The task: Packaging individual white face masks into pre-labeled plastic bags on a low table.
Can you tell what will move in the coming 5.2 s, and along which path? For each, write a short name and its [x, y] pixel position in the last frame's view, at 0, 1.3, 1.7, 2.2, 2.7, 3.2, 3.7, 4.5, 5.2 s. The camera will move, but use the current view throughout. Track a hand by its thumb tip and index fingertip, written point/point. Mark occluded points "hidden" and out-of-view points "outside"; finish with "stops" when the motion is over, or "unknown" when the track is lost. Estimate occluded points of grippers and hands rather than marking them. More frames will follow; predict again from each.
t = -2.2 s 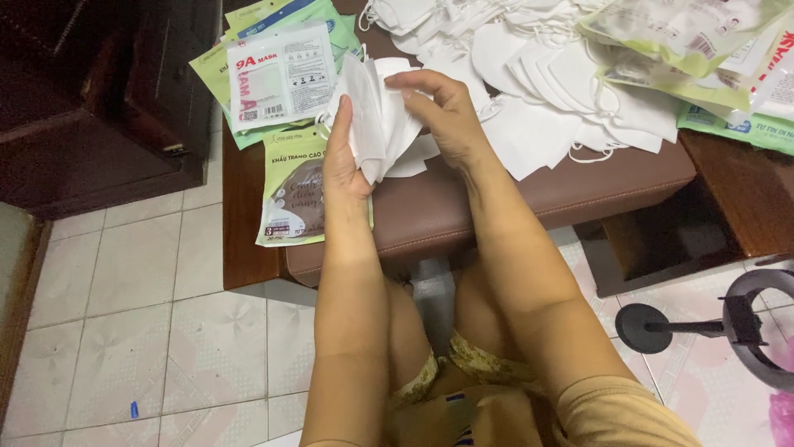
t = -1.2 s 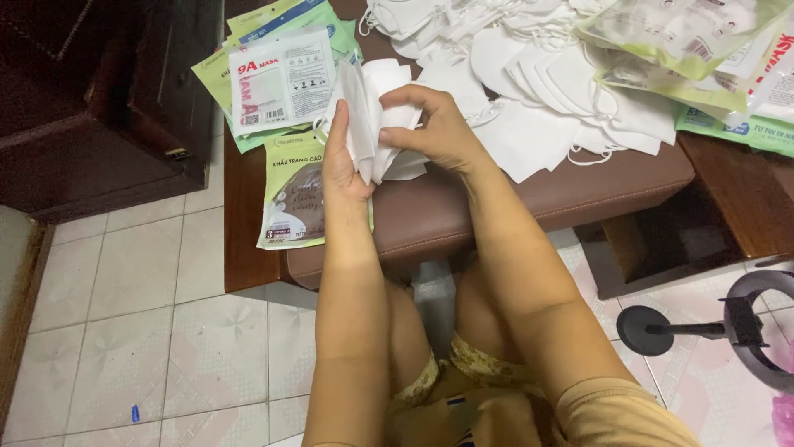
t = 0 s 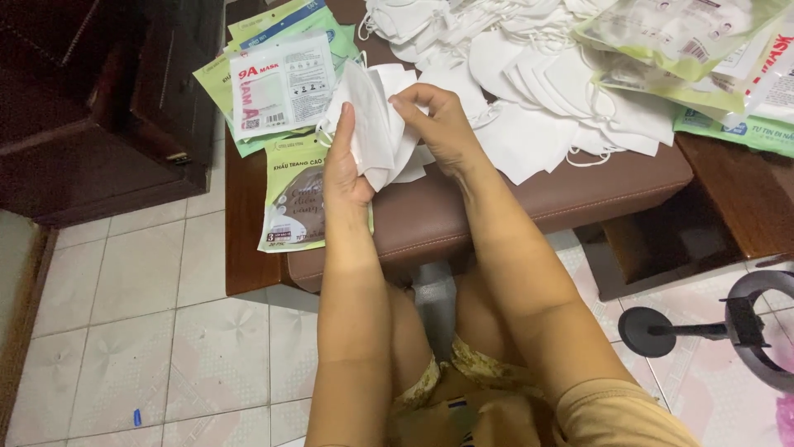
stack of white face masks: [376, 123] [379, 125] [380, 125] [380, 125] [376, 124] [372, 126] [384, 130] [388, 144] [403, 127]
left hand: [348, 111]/[367, 101] [347, 113]/[369, 101] [350, 113]/[370, 101] [347, 114]/[368, 101] [348, 113]/[366, 102] [351, 109]/[331, 108] [366, 116]/[352, 113] [334, 135]/[328, 114] [388, 137]/[377, 119]
right hand: [396, 105]/[396, 113] [391, 116]/[388, 100] [396, 123]/[387, 86] [400, 127]/[390, 90] [403, 110]/[397, 100] [393, 94]/[392, 73] [406, 121]/[402, 94] [402, 121]/[402, 80] [403, 115]/[413, 75]

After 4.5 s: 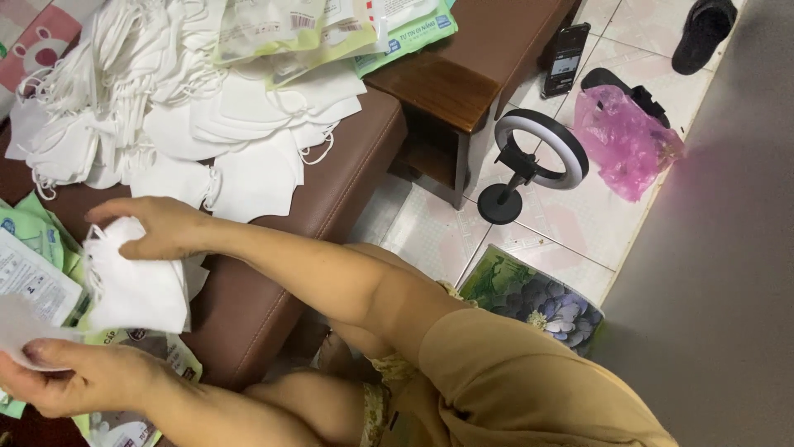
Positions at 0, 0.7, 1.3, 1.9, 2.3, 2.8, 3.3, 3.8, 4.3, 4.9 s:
stack of white face masks: [139, 279] [131, 260] [119, 284] [122, 283] [109, 288] [139, 281] [139, 280] [139, 278] [141, 277] [134, 277]
left hand: [31, 350]/outside [113, 288]/[83, 284] [155, 288]/[63, 291] [168, 297]/[50, 299] [150, 291]/[20, 304] [179, 292]/[124, 269] [180, 294]/[138, 284] [167, 290]/[141, 288] [166, 290]/[143, 287] [161, 287]/[135, 285]
right hand: [131, 252]/[91, 219] [126, 246]/[100, 206] [172, 288]/[150, 257] [181, 286]/[147, 249] [168, 284]/[136, 253] [179, 281]/[161, 264] [186, 269]/[167, 265] [186, 265]/[168, 258] [191, 264]/[175, 261] [196, 269]/[173, 248]

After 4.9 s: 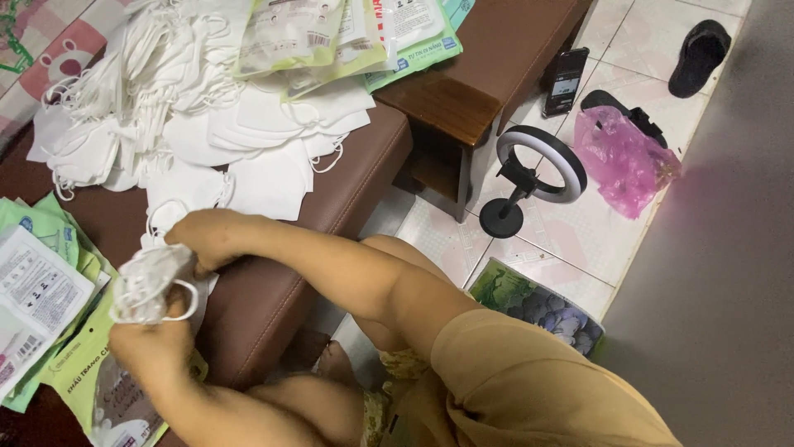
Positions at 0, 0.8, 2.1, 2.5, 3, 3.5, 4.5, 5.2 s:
stack of white face masks: [151, 284] [130, 296] [106, 313] [106, 316] [114, 324] stops
left hand: [176, 293]/[152, 291] [89, 305]/[9, 340] [78, 335]/[69, 312] [79, 336]/[73, 314] [67, 354]/[83, 321] [83, 350]/[82, 335] [86, 346]/[72, 316] [84, 349]/[79, 318]
right hand: [209, 277]/[188, 257] [161, 294]/[150, 278] [124, 261]/[98, 265] [120, 269]/[97, 270] [127, 273]/[112, 274] [138, 278]/[127, 277] [124, 287]/[103, 285] [121, 274]/[98, 279]

